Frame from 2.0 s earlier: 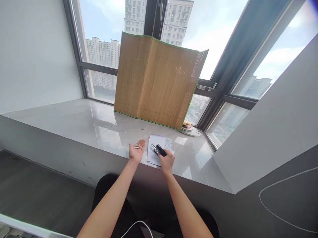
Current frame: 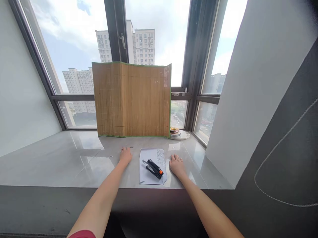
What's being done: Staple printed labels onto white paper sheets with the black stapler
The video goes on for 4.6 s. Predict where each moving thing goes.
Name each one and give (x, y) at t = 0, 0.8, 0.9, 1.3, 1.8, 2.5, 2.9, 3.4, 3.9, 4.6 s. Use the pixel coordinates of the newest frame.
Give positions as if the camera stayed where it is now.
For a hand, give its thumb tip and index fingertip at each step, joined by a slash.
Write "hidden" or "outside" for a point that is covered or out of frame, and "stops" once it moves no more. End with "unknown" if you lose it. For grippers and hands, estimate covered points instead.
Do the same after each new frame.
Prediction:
left hand: (134, 152)/(132, 150) (135, 165)/(137, 166) (135, 166)/(139, 166) (140, 166)/(143, 165) (142, 166)/(143, 168) (143, 168)/(144, 169) stops
right hand: (172, 161)/(172, 156) (161, 164)/(159, 163) (154, 170)/(153, 163) (155, 172)/(151, 163) (154, 174)/(150, 165) (155, 173)/(150, 165) (155, 173)/(150, 165) (155, 173)/(150, 165) (156, 172)/(151, 164) (160, 166)/(156, 161)

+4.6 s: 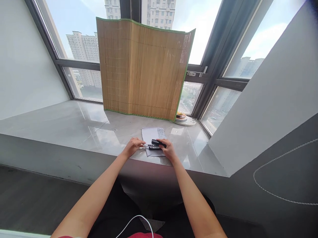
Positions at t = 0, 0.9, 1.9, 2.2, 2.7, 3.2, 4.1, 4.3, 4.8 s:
black stapler with orange button: (158, 145) (180, 147) (173, 141) (173, 139) (171, 139) stops
white paper sheets with printed label: (155, 142) (154, 141) (154, 139) (155, 136) (157, 135) (156, 136) stops
left hand: (144, 145)/(145, 145) (146, 147)/(146, 144) (158, 151)/(163, 146) (160, 145)/(167, 142) stops
right hand: (160, 146)/(157, 140) (180, 145)/(177, 140) (171, 140)/(170, 136) (172, 138)/(170, 134) (169, 132)/(166, 135) (167, 132)/(164, 133) (166, 134)/(164, 137) (165, 134)/(165, 137) (167, 133)/(165, 134)

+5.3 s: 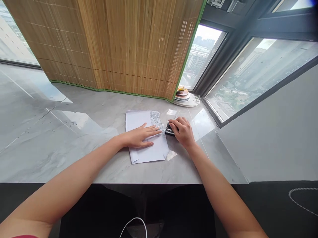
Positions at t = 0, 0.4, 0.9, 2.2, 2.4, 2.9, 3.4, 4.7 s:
black stapler with orange button: (171, 130) (172, 128) (149, 122) (149, 139) stops
white paper sheets with printed label: (146, 136) (145, 136) (144, 136) (166, 146) (140, 142) (120, 143) (149, 144) (150, 145)
left hand: (153, 145)/(163, 135) (152, 145)/(159, 140) (130, 107)/(124, 121) (113, 101)/(108, 114) (74, 95)/(83, 112) (58, 95)/(77, 112) (115, 102)/(114, 111) (139, 121)/(143, 120)
right hand: (171, 124)/(168, 122) (172, 131)/(170, 121) (152, 126)/(152, 119) (161, 119)/(164, 113) (137, 114)/(143, 109) (122, 113)/(130, 105) (149, 116)/(155, 109) (151, 118)/(150, 118)

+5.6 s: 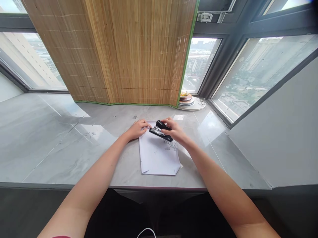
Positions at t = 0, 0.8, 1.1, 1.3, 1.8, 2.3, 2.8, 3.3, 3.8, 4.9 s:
black stapler with orange button: (162, 131) (159, 132) (159, 132) (159, 132) (159, 132) (159, 132) (154, 129) (155, 128) (155, 128) (165, 122)
left hand: (147, 129)/(152, 129) (144, 126)/(150, 128) (145, 126)/(149, 128) (145, 126)/(149, 128) (142, 126)/(148, 126) (142, 122)/(146, 122) (139, 112)/(146, 124) (140, 114)/(145, 126) (141, 114)/(143, 127) (139, 114)/(142, 123)
right hand: (161, 130)/(158, 124) (170, 123)/(165, 123) (168, 129)/(161, 129) (168, 132)/(161, 130) (169, 132)/(161, 128) (159, 134)/(158, 128) (161, 130)/(153, 128) (160, 130)/(152, 129) (158, 130)/(150, 130) (164, 124)/(164, 122)

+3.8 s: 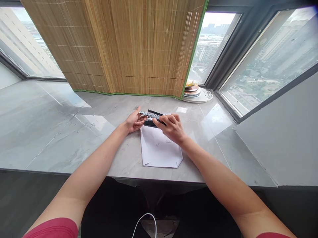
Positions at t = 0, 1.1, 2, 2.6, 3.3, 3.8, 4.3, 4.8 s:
black stapler with orange button: (156, 120) (167, 114) (160, 129) (160, 129) (164, 132) stops
silver strip of staples: hidden (140, 114) (148, 115) (151, 118) (136, 108) (136, 111) hidden hidden
left hand: (142, 105)/(144, 119) (140, 104)/(143, 114) (149, 113)/(149, 110) (151, 118)/(148, 114) (135, 110)/(137, 108) (137, 113)/(140, 112) (151, 120)/(155, 122) (151, 120)/(153, 122)
right hand: (160, 123)/(151, 122) (166, 116)/(166, 114) (160, 126)/(156, 121) (157, 125)/(151, 119) (179, 113)/(173, 110) (172, 122)/(166, 124) (162, 129)/(160, 132) (181, 115)/(177, 114)

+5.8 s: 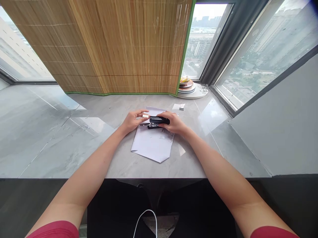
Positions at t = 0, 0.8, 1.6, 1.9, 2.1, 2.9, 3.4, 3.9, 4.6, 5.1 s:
black stapler with orange button: (158, 122) (160, 121) (165, 115) (167, 115) (162, 120) (150, 124) (174, 135) (177, 136) stops
white paper sheets with printed label: (154, 135) (154, 135) (154, 135) (154, 135) (154, 135) (154, 135) (179, 142) (182, 142) (138, 140) (127, 144)
left hand: (149, 118)/(150, 113) (152, 124)/(151, 122) (149, 119)/(148, 115) (147, 118)/(147, 116) (151, 122)/(150, 118) (138, 107)/(137, 110) (140, 109)/(141, 116) (133, 103)/(132, 117) (82, 100)/(95, 115) (88, 103)/(96, 116)
right hand: (159, 124)/(155, 118) (160, 123)/(157, 117) (163, 118)/(163, 110) (165, 117)/(165, 110) (161, 122)/(160, 114) (150, 126)/(148, 119) (174, 139)/(171, 132) (181, 113)/(178, 114) (130, 117)/(136, 108) (117, 120)/(124, 108)

